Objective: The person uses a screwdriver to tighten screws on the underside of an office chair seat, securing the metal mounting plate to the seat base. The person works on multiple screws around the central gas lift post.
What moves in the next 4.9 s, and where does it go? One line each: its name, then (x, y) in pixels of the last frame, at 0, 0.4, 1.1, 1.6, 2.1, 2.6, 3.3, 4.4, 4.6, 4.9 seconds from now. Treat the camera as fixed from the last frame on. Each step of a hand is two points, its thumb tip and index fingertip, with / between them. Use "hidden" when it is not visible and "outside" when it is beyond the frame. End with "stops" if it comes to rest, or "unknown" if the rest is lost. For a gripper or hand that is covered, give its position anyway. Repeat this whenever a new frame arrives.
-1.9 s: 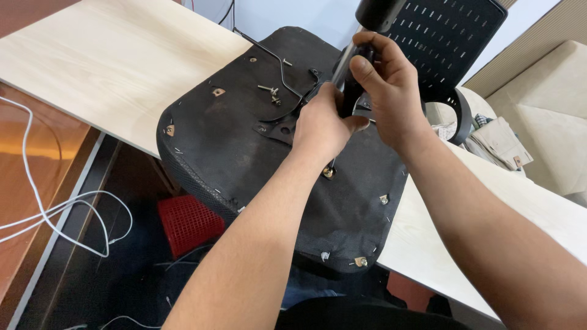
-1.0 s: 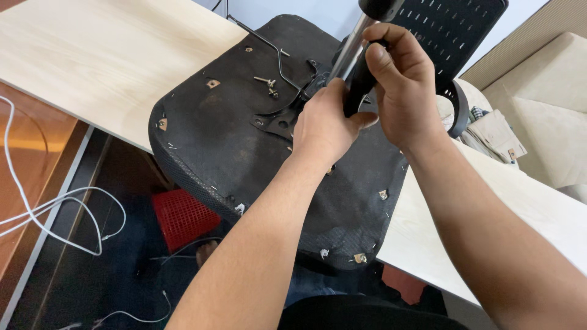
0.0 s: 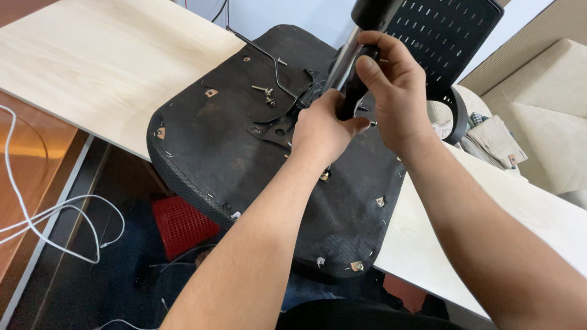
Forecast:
left hand: (363, 122)/(345, 113) (357, 122)/(338, 116) (362, 118)/(343, 105) (361, 118)/(344, 103) (358, 110)/(347, 96) (358, 118)/(346, 100) (354, 121)/(338, 107) (359, 123)/(339, 108) (357, 118)/(345, 97) (357, 121)/(341, 99)
right hand: (360, 60)/(358, 38) (361, 61)/(360, 37) (362, 59)/(355, 37) (359, 61)/(353, 36) (362, 60)/(357, 37) (362, 59)/(356, 36) (365, 61)/(357, 40) (353, 58)/(352, 37) (357, 60)/(347, 39) (352, 63)/(345, 42)

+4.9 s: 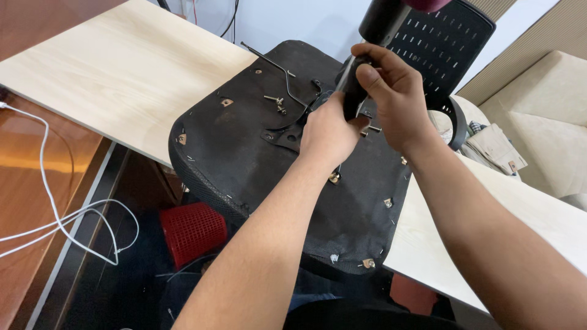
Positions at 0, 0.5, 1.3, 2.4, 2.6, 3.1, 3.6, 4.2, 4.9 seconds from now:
right hand: (360, 67)/(353, 48) (379, 66)/(367, 51) (355, 66)/(357, 42) (356, 67)/(352, 42) (357, 63)/(359, 44) (365, 63)/(367, 40) (366, 66)/(360, 42) (367, 68)/(366, 39) (364, 65)/(365, 37)

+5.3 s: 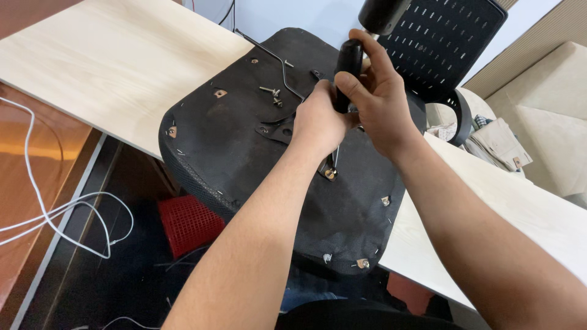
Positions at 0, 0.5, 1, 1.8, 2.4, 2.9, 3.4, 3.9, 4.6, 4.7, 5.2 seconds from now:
black-handled screwdriver: (341, 107) (324, 105) (354, 112) (375, 123) (370, 127) (371, 122) (368, 122) (359, 117) (337, 115) (337, 115) (346, 113)
left hand: (361, 116)/(340, 100) (335, 109)/(319, 103) (351, 135)/(345, 110) (335, 171)/(331, 167) (335, 173)/(332, 168) (336, 176)/(332, 169) (336, 176)/(332, 169) (337, 176)/(332, 171) stops
right hand: (340, 77)/(352, 33) (333, 93)/(328, 73) (352, 110)/(349, 99) (391, 114)/(436, 65) (384, 121)/(416, 66) (385, 111)/(417, 57) (380, 117)/(405, 59) (370, 106)/(387, 50) (334, 74)/(336, 45) (338, 67)/(336, 46) (366, 51)/(357, 51)

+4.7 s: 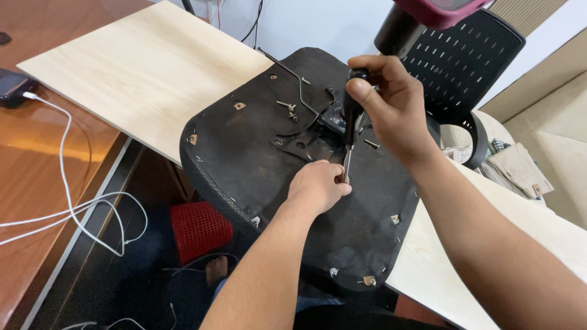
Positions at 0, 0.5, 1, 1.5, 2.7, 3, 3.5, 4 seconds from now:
left hand: (348, 189)/(343, 185) (350, 190)/(342, 186) (352, 190)/(344, 187) (355, 190)/(345, 186) (345, 192)/(343, 183) (345, 191)/(343, 183) (343, 192)/(342, 183) (368, 132)/(364, 121)
right hand: (353, 83)/(352, 63) (381, 68)/(372, 69) (378, 72)/(366, 60) (370, 72)/(358, 62) (382, 80)/(368, 67) (366, 77)/(359, 69) (365, 83)/(358, 63) (371, 78)/(365, 54)

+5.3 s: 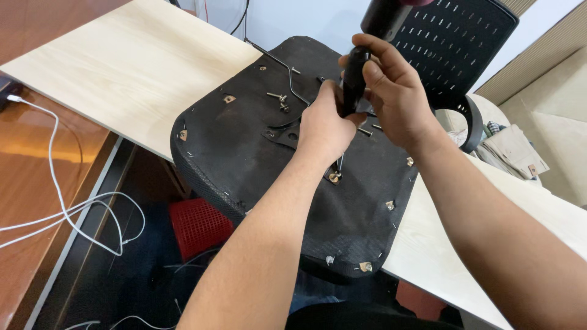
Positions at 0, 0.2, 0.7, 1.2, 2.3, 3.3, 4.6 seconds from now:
black-handled screwdriver: (347, 110) (351, 112) (348, 110) (349, 111) (350, 108) (380, 108) (368, 195)
left hand: (361, 116)/(345, 100) (365, 118)/(345, 103) (368, 115)/(345, 98) (366, 114)/(349, 101) (364, 106)/(351, 91) (327, 165)/(331, 151) (346, 177)/(336, 167)
right hand: (366, 69)/(359, 43) (358, 71)/(357, 39) (352, 75)/(353, 40) (353, 75)/(351, 46) (362, 74)/(352, 62) (404, 75)/(397, 60) (356, 154)/(360, 165)

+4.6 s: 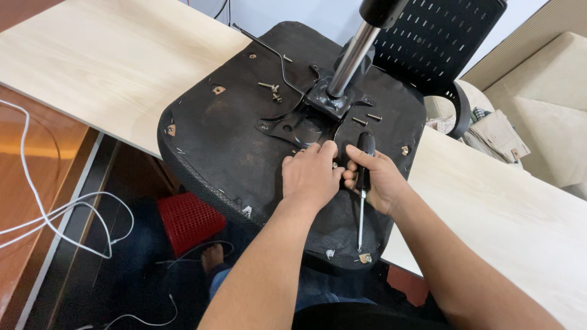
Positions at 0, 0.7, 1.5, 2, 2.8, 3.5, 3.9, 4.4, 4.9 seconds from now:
right hand: (350, 146)/(355, 157) (339, 158)/(343, 160) (339, 161)/(351, 131) (342, 159)/(347, 136) stops

